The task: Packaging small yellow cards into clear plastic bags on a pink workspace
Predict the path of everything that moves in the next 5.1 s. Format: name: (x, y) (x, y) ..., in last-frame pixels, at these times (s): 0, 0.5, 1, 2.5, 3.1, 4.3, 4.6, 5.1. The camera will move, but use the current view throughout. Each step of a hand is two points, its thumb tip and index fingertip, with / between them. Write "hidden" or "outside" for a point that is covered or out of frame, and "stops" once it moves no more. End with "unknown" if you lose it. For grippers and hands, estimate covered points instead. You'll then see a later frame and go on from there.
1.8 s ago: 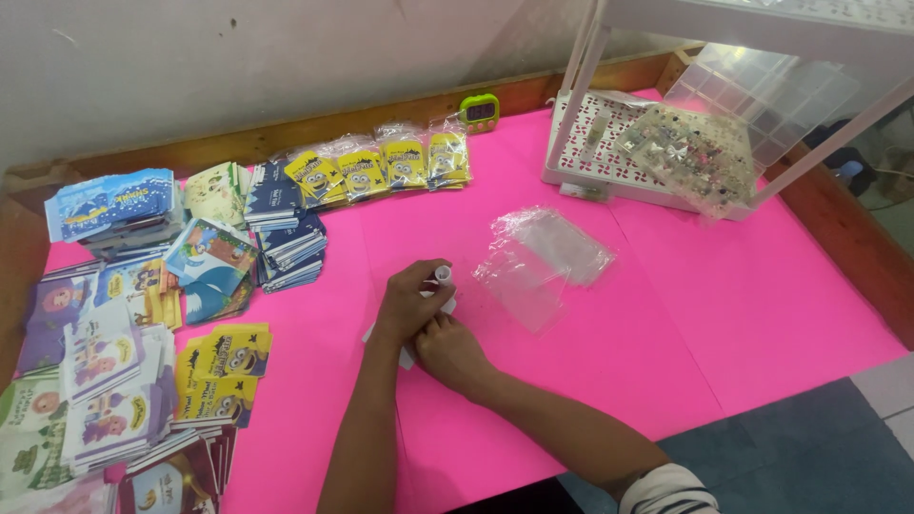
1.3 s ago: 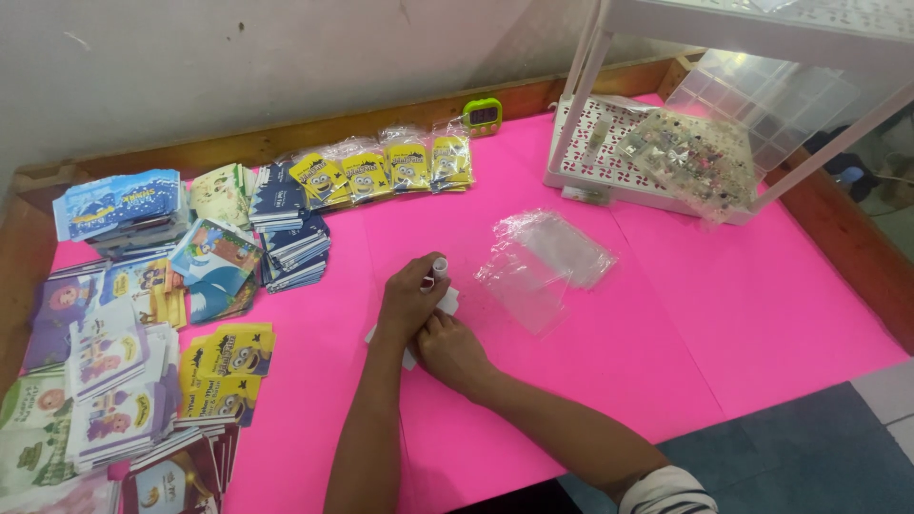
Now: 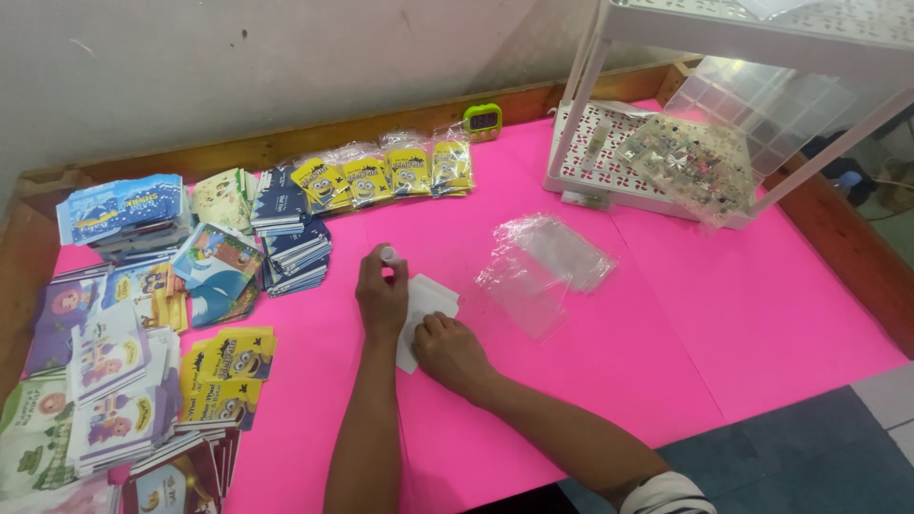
purple glue stick: (388, 258) (396, 269) (392, 275) (360, 258) (436, 244) (426, 242) stops
left hand: (390, 259)/(385, 245) (407, 273)/(399, 253) (399, 281)/(396, 262) (367, 265)/(331, 251) (440, 255)/(419, 219) (379, 312)/(388, 306) (385, 309)/(393, 304) (392, 309)/(397, 305)
right hand: (419, 339)/(424, 335) (411, 341)/(409, 323) (408, 343)/(407, 324) (416, 341)/(420, 323) (420, 337)/(428, 326) (422, 338)/(428, 284) stops

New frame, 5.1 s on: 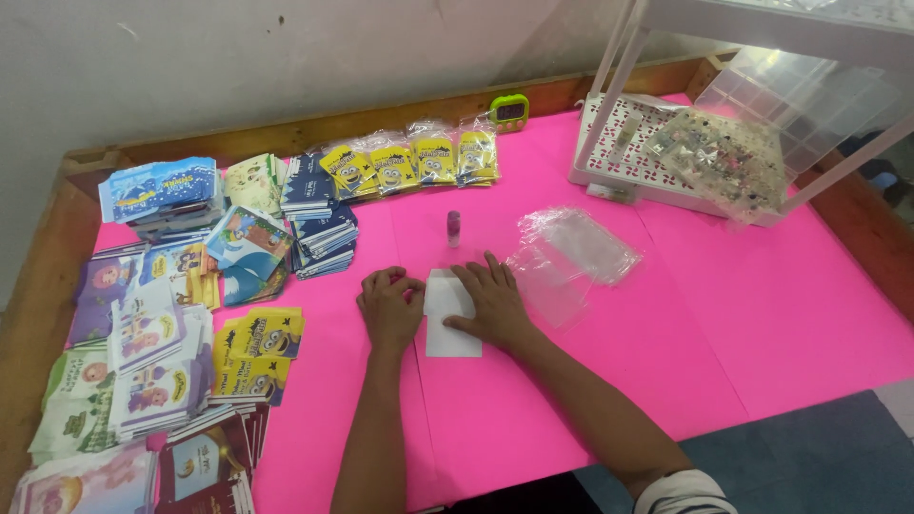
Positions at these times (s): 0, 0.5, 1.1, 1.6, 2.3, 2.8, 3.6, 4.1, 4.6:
left hand: (416, 294)/(421, 291) (429, 297)/(430, 287) (437, 312)/(433, 287) (435, 310)/(429, 282) (435, 308)/(436, 284) (437, 308)/(440, 299) (432, 303)/(437, 283) stops
right hand: (446, 322)/(452, 267) (444, 322)/(452, 275) (444, 321)/(452, 274) (447, 321)/(456, 282) (444, 316)/(457, 282) (445, 316)/(457, 283) (451, 313)/(463, 284) (463, 284)/(465, 280) (463, 283)/(464, 271)

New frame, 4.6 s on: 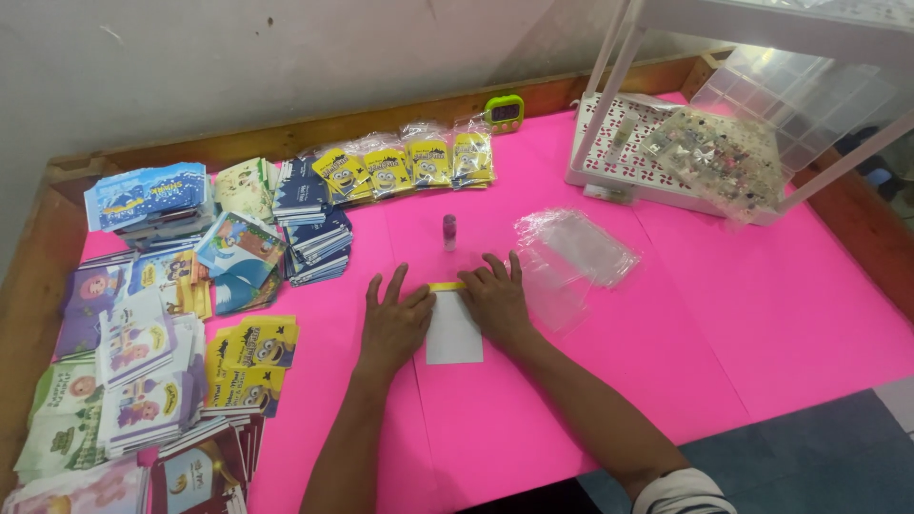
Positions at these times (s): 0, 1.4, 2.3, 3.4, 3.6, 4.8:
yellow Minion card envelope with white back: (453, 323) (444, 315) (446, 316) (444, 317) (444, 304) (432, 316)
left hand: (428, 306)/(434, 295) (436, 324)/(431, 311) (440, 324)/(440, 317) (430, 316)/(433, 284) (424, 307)/(411, 275) (425, 315)/(433, 306)
right hand: (460, 288)/(462, 276) (465, 326)/(469, 319) (454, 319)/(448, 310) (452, 323)/(456, 272) (458, 308)/(463, 263) (506, 274)/(510, 274)

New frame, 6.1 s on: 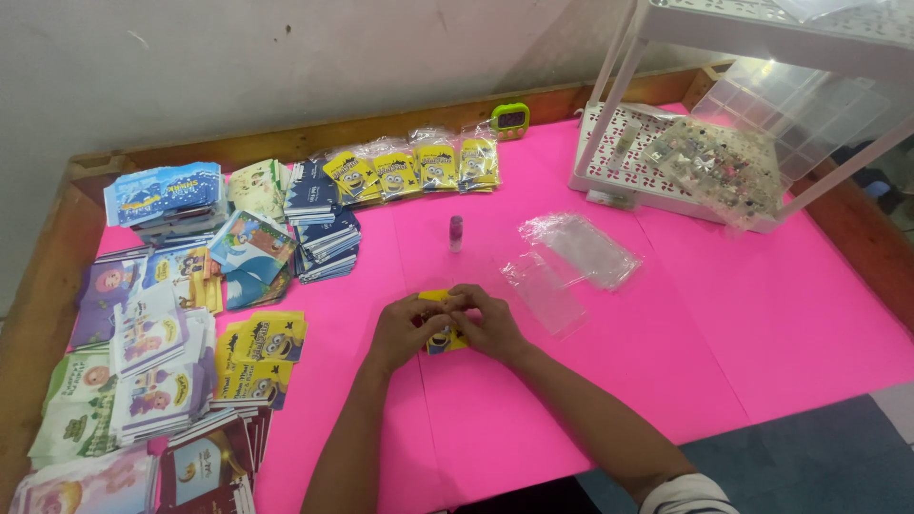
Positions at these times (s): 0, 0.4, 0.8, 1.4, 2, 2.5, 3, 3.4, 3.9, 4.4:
yellow Minion card envelope with white back: (440, 323) (439, 321) (438, 322) (412, 283) (417, 283) (424, 286) (428, 289) (433, 298) (433, 306) (432, 307)
clear plastic bag: (471, 323) (468, 327) (474, 329) (476, 332) (480, 335) (478, 337) (484, 341) stops
left hand: (450, 317)/(448, 311) (437, 310)/(442, 310) (437, 311)/(440, 313) (406, 294)/(378, 258) (416, 295)/(385, 263) (425, 298)/(391, 264) (430, 303)/(397, 264) (427, 303)/(415, 270) (432, 309)/(419, 271) (429, 308)/(427, 284)
right hand: (450, 313)/(450, 291) (455, 299)/(472, 263) (457, 305)/(453, 293) (457, 309)/(459, 304) (459, 310)/(461, 304) (456, 313)/(461, 306) (454, 314)/(458, 306) (455, 312)/(459, 308) (458, 311)/(460, 302) (463, 312)/(459, 287)

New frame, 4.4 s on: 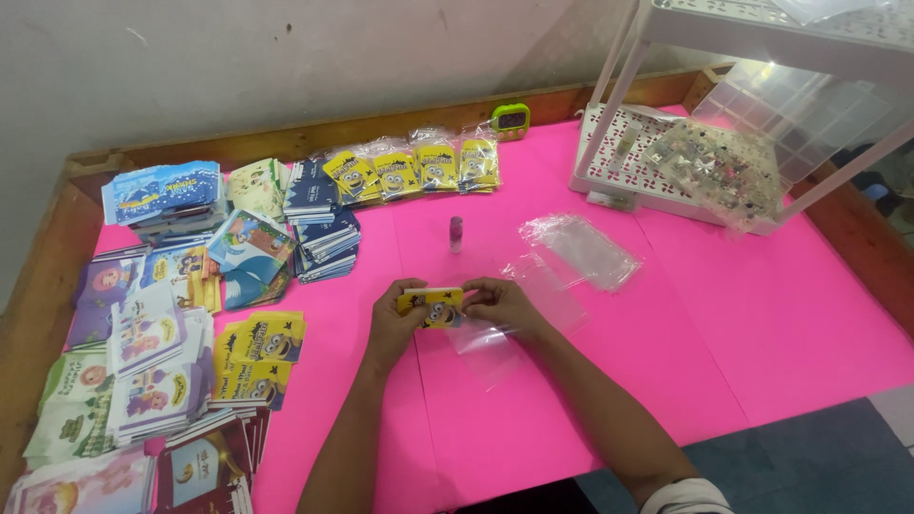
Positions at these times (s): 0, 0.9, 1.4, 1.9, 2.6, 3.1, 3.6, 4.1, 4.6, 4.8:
yellow Minion card envelope with white back: (431, 307) (425, 305) (436, 315) (440, 321) (428, 304) (427, 302) (436, 314) (438, 321) (443, 327) (442, 299)
left hand: (429, 309)/(427, 284) (413, 290)/(407, 272) (427, 297)/(426, 279) (458, 325)/(437, 279) (439, 303)/(418, 275) (432, 297)/(414, 274) (444, 310)/(430, 280) (445, 319)/(436, 280) (449, 327)/(445, 282) (428, 296)/(416, 270)
right hand: (462, 313)/(458, 288) (456, 320)/(460, 313) (457, 315)/(460, 293) (458, 310)/(465, 294) (462, 310)/(463, 296) (458, 325)/(454, 306) (462, 319)/(456, 298) (467, 309)/(461, 302) (465, 318)/(460, 312) (471, 296)/(467, 291)

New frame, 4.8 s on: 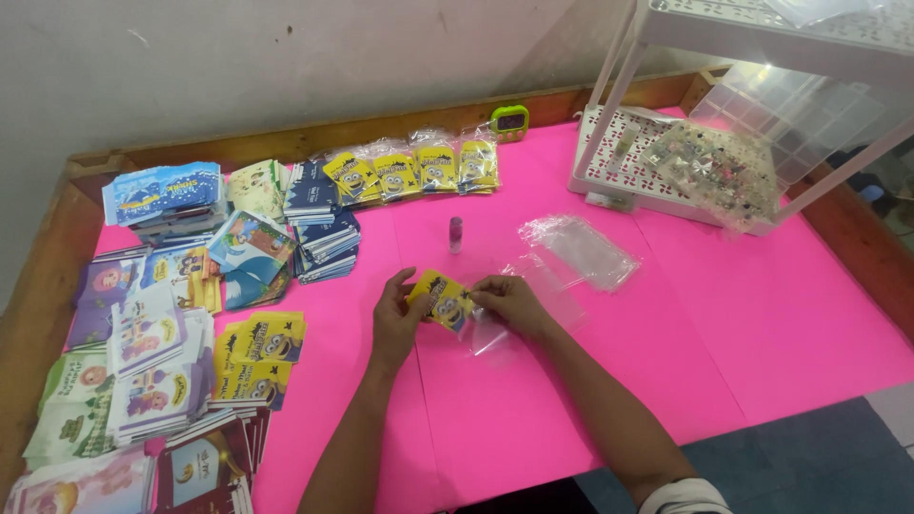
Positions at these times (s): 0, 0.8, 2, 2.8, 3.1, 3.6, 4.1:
yellow Minion card envelope with white back: (441, 300) (456, 309) (463, 308) (472, 312) (473, 316) (474, 323) (475, 325)
clear plastic bag: (488, 334) (480, 326) (469, 320) stops
left hand: (428, 297)/(415, 270) (428, 299)/(431, 282) (441, 310)/(438, 287) (444, 308)/(443, 300) (445, 309)/(441, 302) (446, 310)/(448, 303) (453, 317)/(451, 305)
right hand: (470, 297)/(466, 292) (465, 305)/(459, 288) (466, 323)/(459, 301) (471, 318)/(462, 298) (468, 329)/(459, 304) stops

